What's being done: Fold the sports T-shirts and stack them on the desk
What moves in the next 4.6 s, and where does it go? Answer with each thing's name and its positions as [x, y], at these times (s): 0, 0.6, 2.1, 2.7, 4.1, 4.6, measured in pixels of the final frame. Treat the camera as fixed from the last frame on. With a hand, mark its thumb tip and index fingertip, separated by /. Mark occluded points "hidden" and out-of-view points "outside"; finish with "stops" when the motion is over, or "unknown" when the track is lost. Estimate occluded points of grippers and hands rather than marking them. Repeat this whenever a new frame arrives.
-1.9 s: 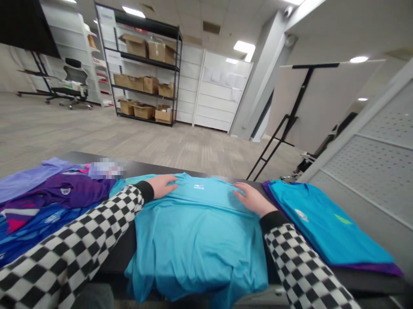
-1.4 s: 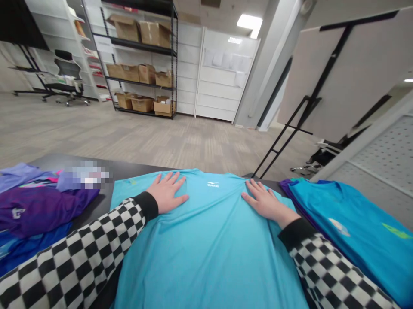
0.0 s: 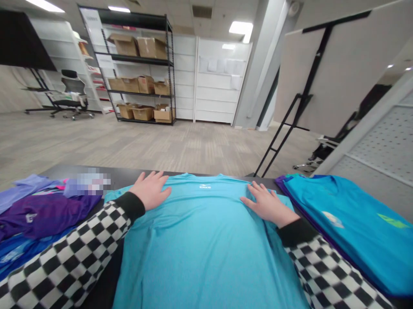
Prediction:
light blue sports T-shirt: [203, 249] [205, 245] [206, 245] [205, 246] [196, 234] [209, 245]
left hand: [171, 188]/[169, 177] [200, 186]/[193, 171] [198, 185]/[193, 173] [198, 185]/[192, 172] [198, 194]/[200, 182] [273, 211]/[270, 197]
right hand: [241, 197]/[246, 185] [227, 192]/[230, 178] [218, 183]/[221, 174] [220, 182]/[223, 174] [281, 201]/[277, 201] [282, 199]/[278, 201]

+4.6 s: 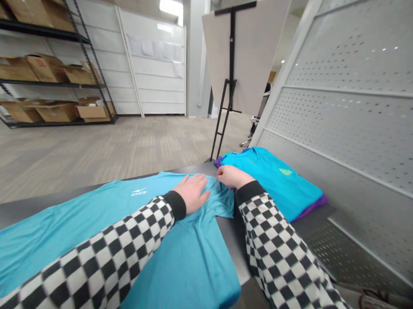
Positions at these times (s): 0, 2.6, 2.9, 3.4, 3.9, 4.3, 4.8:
light blue sports T-shirt: [152, 253] [154, 249] [148, 257] [138, 264] [118, 275] [130, 269] [131, 265]
left hand: [208, 192]/[207, 179] [37, 232]/[44, 212] [22, 228]/[32, 209] unknown
right hand: [218, 178]/[216, 180] [213, 171]/[216, 175] [211, 171]/[215, 174] [217, 166]/[217, 165] [226, 302]/[220, 291] [242, 282]/[238, 271] [248, 267]/[243, 255]

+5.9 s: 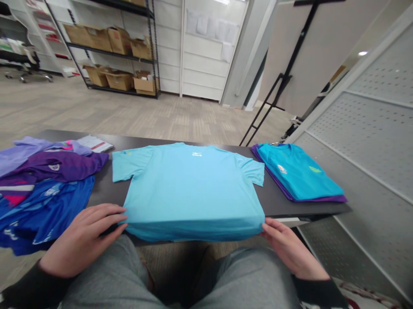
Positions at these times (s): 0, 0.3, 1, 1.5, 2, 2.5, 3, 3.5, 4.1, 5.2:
light blue sports T-shirt: [194, 191] [196, 192] [201, 190] [198, 192] [211, 196] [212, 195] [214, 190] [211, 190] [216, 190] [214, 191]
left hand: [122, 227]/[131, 219] [121, 226]/[128, 219] [122, 152]/[123, 153] [133, 150]/[129, 149] [212, 148]/[205, 148] [167, 151]/[168, 151] [173, 165]/[177, 164] [173, 165]/[178, 163] [174, 165]/[178, 163] [189, 184]/[191, 185]
right hand: [262, 223]/[259, 222] [262, 222]/[261, 222] [230, 225]/[231, 233] [172, 289]/[173, 287] [173, 290]/[170, 288] [164, 279]/[165, 281] [149, 241]/[147, 230] [157, 222]/[164, 228] [177, 239]/[179, 233] [182, 227]/[183, 232]

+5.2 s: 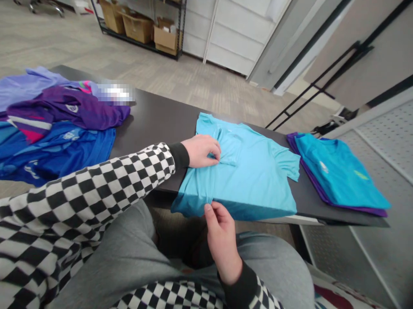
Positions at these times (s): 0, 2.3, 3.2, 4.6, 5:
left hand: [218, 161]/[217, 162] [207, 115]/[201, 116] [208, 114]/[208, 112] [225, 126]/[227, 115] [230, 144]/[229, 130]
right hand: [207, 204]/[204, 209] [202, 225]/[199, 211] [196, 214]/[192, 222] [197, 210]/[193, 218] [197, 208]/[195, 222]

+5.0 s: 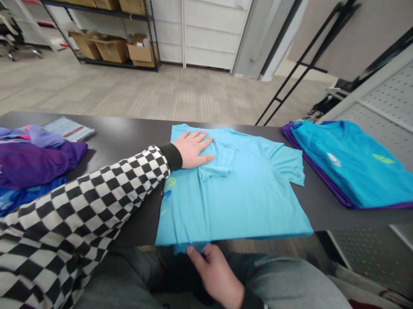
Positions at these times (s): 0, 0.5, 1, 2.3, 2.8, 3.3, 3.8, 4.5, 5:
light blue sports T-shirt: [232, 185] [234, 188] [235, 189] [233, 195] [225, 185] [225, 186] [226, 186] [227, 189] [218, 189]
left hand: [214, 157]/[212, 139] [206, 160]/[214, 148] [165, 244]/[181, 213] [206, 228]/[213, 195] [199, 214]/[203, 187] [197, 212]/[204, 195] [191, 206]/[200, 195] [189, 206]/[199, 195] [191, 213]/[203, 203]
right hand: [188, 247]/[190, 263] [205, 248]/[204, 261] [207, 249]/[207, 269] [224, 305]/[216, 279] [299, 156]/[298, 157] [289, 152]/[294, 158] [286, 142]/[290, 140] [286, 134]/[288, 136] [227, 116]/[229, 124]

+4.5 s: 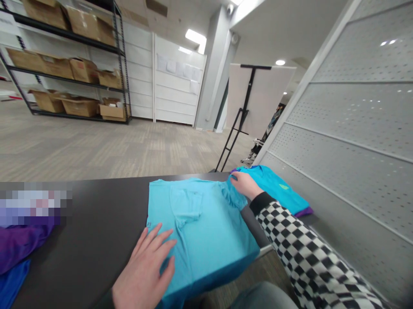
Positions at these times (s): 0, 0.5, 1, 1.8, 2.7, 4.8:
light blue sports T-shirt: [201, 230] [194, 232] [193, 234] [183, 239] [182, 241] [174, 239]
left hand: [170, 255]/[178, 241] [173, 261]/[183, 248] [169, 252]/[177, 245] [168, 227]/[174, 229] [240, 283]/[238, 294] unknown
right hand: [231, 179]/[232, 181] [193, 173]/[195, 177] [188, 178]/[184, 177] [199, 179]/[197, 182] stops

